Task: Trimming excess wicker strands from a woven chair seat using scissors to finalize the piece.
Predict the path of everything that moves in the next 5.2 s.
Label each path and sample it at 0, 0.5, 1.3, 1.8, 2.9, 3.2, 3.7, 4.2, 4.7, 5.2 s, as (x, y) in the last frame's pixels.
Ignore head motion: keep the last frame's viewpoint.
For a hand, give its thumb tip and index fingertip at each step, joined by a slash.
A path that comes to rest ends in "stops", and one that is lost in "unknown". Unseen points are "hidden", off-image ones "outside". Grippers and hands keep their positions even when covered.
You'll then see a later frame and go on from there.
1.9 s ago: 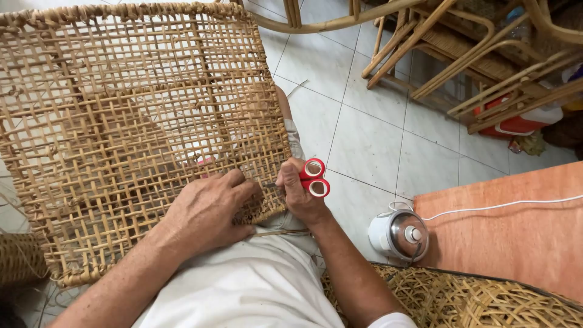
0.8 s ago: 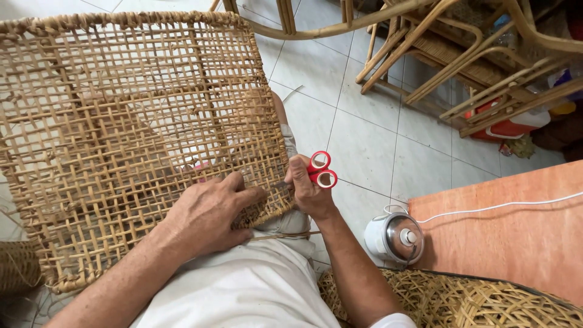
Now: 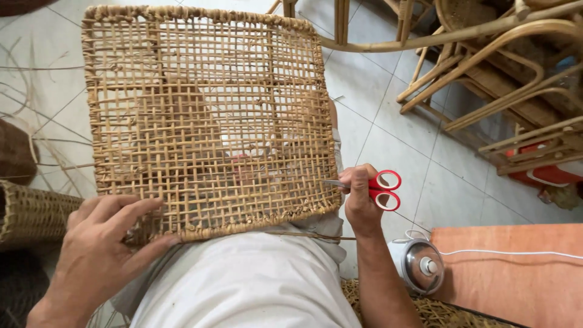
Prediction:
red-handled scissors: (372, 189) (363, 182) (351, 185) (360, 183) (303, 188) (302, 191) (322, 185) (267, 184) (260, 191) (282, 179)
left hand: (174, 244)/(157, 203) (280, 241)/(274, 189) (279, 236)/(276, 186) (278, 239)/(277, 188) (256, 241)/(246, 187) (253, 236)/(242, 192) (244, 238)/(225, 191) (214, 239)/(203, 192) (209, 238)/(201, 194) (194, 243)/(171, 184)
right hand: (358, 171)/(346, 184) (357, 165)/(338, 182) (339, 168)/(326, 183) (355, 168)/(336, 184) (276, 177)/(285, 195) (274, 180)/(287, 198) (303, 166)/(293, 183) (236, 176)/(243, 193) (229, 182)/(243, 198) (253, 168)/(250, 181)

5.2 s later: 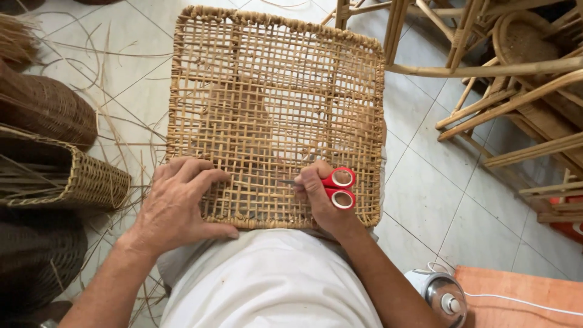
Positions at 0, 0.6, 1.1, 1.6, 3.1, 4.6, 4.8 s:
red-handled scissors: (329, 186) (274, 196) (284, 191) (257, 186) (232, 186) (429, 215) (442, 216)
left hand: (240, 234)/(227, 176) (235, 238)/(227, 185) (232, 239)/(216, 179) (219, 237)/(205, 177) (215, 234)/(197, 177) (233, 245)/(222, 198) (252, 242)/(240, 202)
right hand: (304, 171)/(298, 183) (247, 186)/(253, 197) (256, 181)/(257, 194) (228, 183)/(232, 190) (207, 181)/(213, 186) (428, 198)/(406, 199) (443, 199)/(416, 199)

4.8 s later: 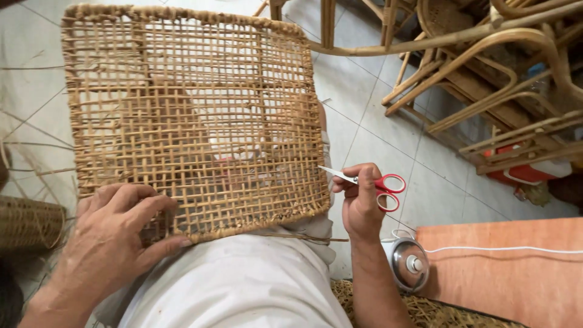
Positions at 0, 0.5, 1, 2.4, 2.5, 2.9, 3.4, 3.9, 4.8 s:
red-handled scissors: (371, 187) (343, 189) (329, 191) (312, 185) (299, 182) (284, 182) (283, 183) (291, 176) (257, 184)
left hand: (190, 247)/(171, 208) (265, 248)/(257, 180) (271, 239)/(259, 180) (209, 250)/(194, 184) (211, 249)/(197, 182) (233, 236)/(227, 175) (232, 236)/(227, 182) (215, 237)/(193, 183) (183, 255)/(173, 184)
right hand: (369, 171)/(347, 174) (336, 172)/(319, 183) (313, 175)/(304, 186) (289, 175)/(286, 184) (276, 171)/(274, 182) (260, 171)/(263, 185) (257, 170)/(261, 187) (270, 161)/(265, 178) (228, 171)/(228, 184)

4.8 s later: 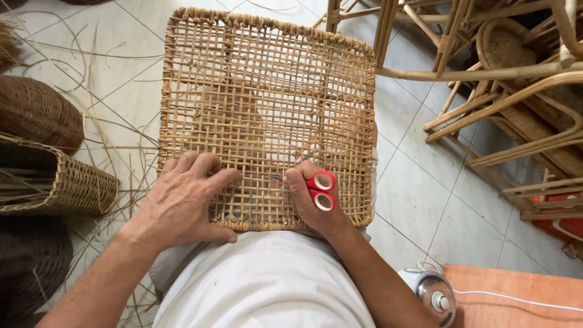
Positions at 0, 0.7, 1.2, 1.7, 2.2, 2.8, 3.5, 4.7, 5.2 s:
red-handled scissors: (312, 188) (304, 184) (255, 184) (254, 184) (270, 172) (225, 181) (230, 175) (334, 203) (329, 197)
square woven wicker chair seat: (268, 123) (267, 122) (267, 123) (267, 125) (269, 122) (272, 126) (271, 126) (259, 126) (253, 123)
left hand: (235, 242)/(235, 176) (231, 245)/(228, 173) (207, 241)/(197, 171) (204, 238)/(203, 175) (204, 236)/(191, 166) (193, 241)/(180, 171) (190, 238)/(173, 165) (173, 176)/(178, 166) unknown
right hand: (288, 171)/(285, 183) (281, 170)/(280, 186) (227, 175)/(237, 187) (226, 175)/(237, 188) (238, 160)/(241, 178) (197, 176)/(202, 183) (201, 169)/(204, 179) (314, 194)/(312, 200) (309, 187)/(310, 194)

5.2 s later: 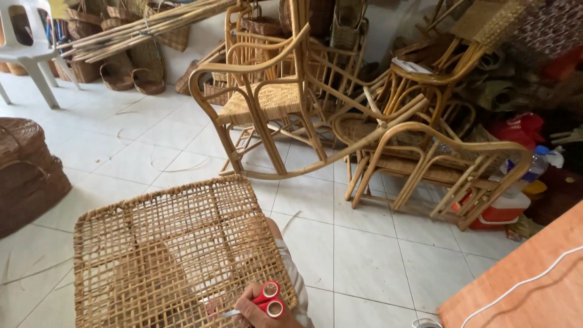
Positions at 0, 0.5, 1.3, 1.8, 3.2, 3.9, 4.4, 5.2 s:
red-handled scissors: (259, 304) (257, 303) (290, 281) (314, 280) (294, 281) (274, 283) (268, 291) (251, 291)
square woven wicker chair seat: (186, 270) (179, 270) (183, 269) (181, 267) (173, 271) (173, 270) (173, 266) (179, 266)
right hand: (238, 304)/(242, 310) (238, 304)/(242, 308) (274, 275)/(268, 285) (303, 268)/(294, 276) (278, 271)/(275, 286) (254, 274)/(250, 289) (245, 283)/(244, 294) (227, 287)/(226, 300)

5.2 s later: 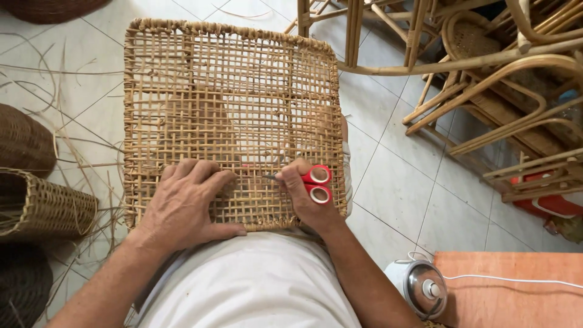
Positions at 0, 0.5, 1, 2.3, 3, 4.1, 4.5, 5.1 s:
red-handled scissors: (307, 182) (285, 185) (294, 178) (253, 180) (226, 180) (217, 173) (199, 180) (199, 182)
left hand: (247, 233)/(232, 179) (244, 234)/(233, 179) (238, 235)/(225, 177) (216, 221)/(197, 179) (191, 206)/(178, 175) (174, 204)/(148, 170) (174, 198)/(162, 174) (179, 197)/(160, 173)
right hand: (284, 168)/(279, 180) (258, 173)/(262, 188) (272, 164)/(267, 178) (223, 169)/(228, 184) (196, 171)/(203, 183) (185, 167)/(190, 179) (167, 174)/(179, 185) (172, 175)/(184, 184)

